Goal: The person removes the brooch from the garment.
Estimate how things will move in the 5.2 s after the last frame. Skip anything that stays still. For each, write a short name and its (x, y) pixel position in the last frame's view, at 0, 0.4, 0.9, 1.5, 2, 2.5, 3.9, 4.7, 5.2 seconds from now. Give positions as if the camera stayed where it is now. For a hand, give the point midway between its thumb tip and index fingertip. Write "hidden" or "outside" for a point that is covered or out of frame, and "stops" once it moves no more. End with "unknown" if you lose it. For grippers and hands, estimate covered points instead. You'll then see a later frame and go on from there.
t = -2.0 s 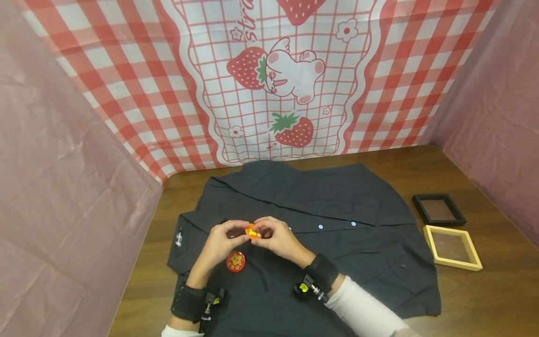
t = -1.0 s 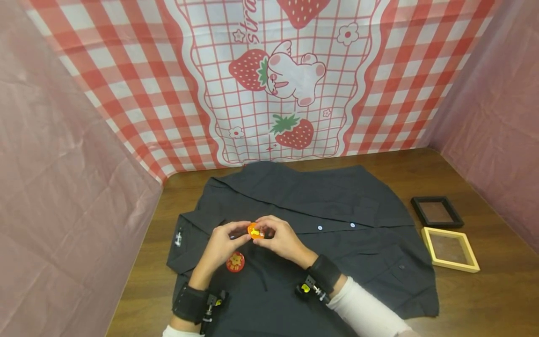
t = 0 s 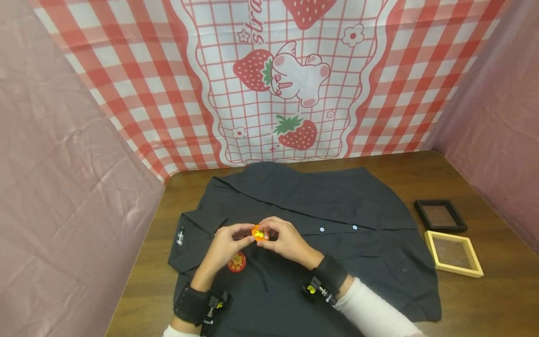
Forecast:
orange round brooch: (260, 233) (261, 232) (262, 232) (266, 228) (268, 226) (268, 227) (274, 226) (278, 222) (285, 216)
right hand: (262, 236) (262, 236) (264, 234) (270, 231) (271, 229) (271, 229) (278, 230) (282, 225) (289, 220)

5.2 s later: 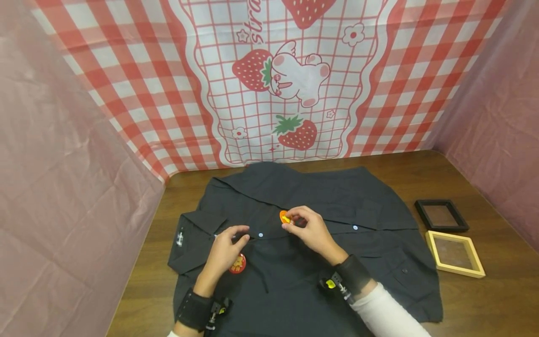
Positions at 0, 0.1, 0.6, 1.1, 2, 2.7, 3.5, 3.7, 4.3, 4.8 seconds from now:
orange round brooch: (285, 217) (286, 216) (293, 214) (296, 214) (300, 215) (307, 214) (311, 214) (311, 214) (313, 216) (317, 218)
right hand: (289, 221) (291, 220) (297, 217) (301, 218) (304, 218) (310, 217) (315, 217) (315, 217) (317, 218) (321, 220)

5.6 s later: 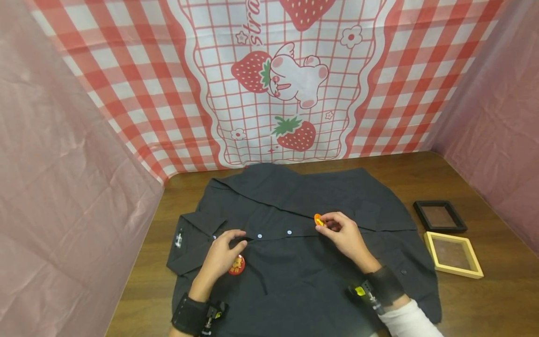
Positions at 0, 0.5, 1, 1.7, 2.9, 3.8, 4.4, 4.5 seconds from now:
orange round brooch: (319, 220) (320, 218) (322, 219) (323, 221) (324, 224) (331, 223) (337, 221) (337, 220)
right hand: (323, 223) (324, 222) (326, 223) (327, 224) (327, 226) (335, 225) (341, 224) (342, 223)

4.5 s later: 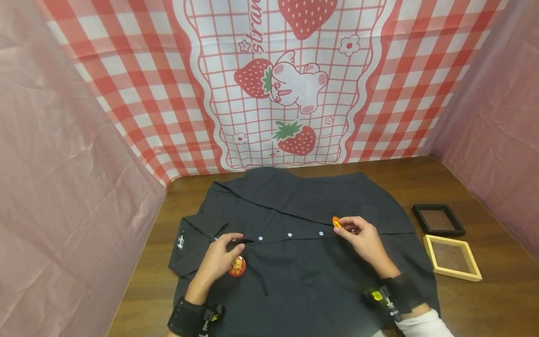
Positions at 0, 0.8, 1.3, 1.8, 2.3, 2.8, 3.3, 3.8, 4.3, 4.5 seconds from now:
orange round brooch: (337, 222) (343, 220) (348, 219) (354, 217) (358, 217) (364, 218) (364, 219) (371, 220) stops
right hand: (342, 225) (348, 223) (352, 221) (357, 220) (361, 218) (366, 220) (368, 221) (373, 221) stops

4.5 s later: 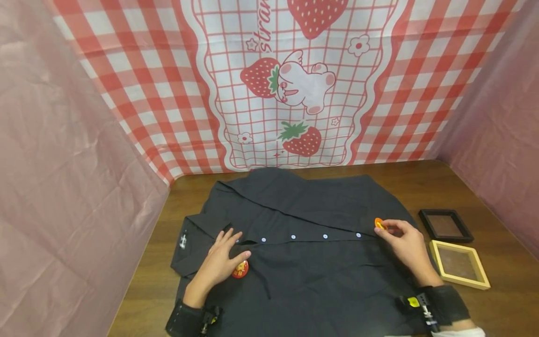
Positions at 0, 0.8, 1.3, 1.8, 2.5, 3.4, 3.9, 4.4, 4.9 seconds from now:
orange round brooch: (379, 224) (388, 223) (394, 223) (400, 217) (415, 218) (425, 219) (432, 225) (439, 223) (442, 221)
right hand: (383, 225) (391, 225) (397, 224) (402, 219) (416, 219) (425, 221) (431, 225) (438, 224) (441, 222)

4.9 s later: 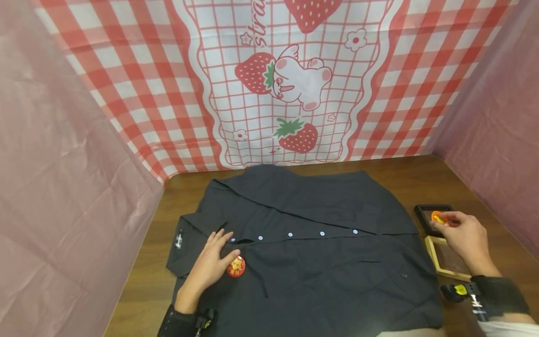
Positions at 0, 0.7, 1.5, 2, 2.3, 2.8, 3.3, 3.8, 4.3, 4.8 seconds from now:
right hand: (438, 218) (443, 221) (439, 220) (439, 220) (438, 221) (438, 223) (439, 219) (438, 219) (432, 221) (427, 223)

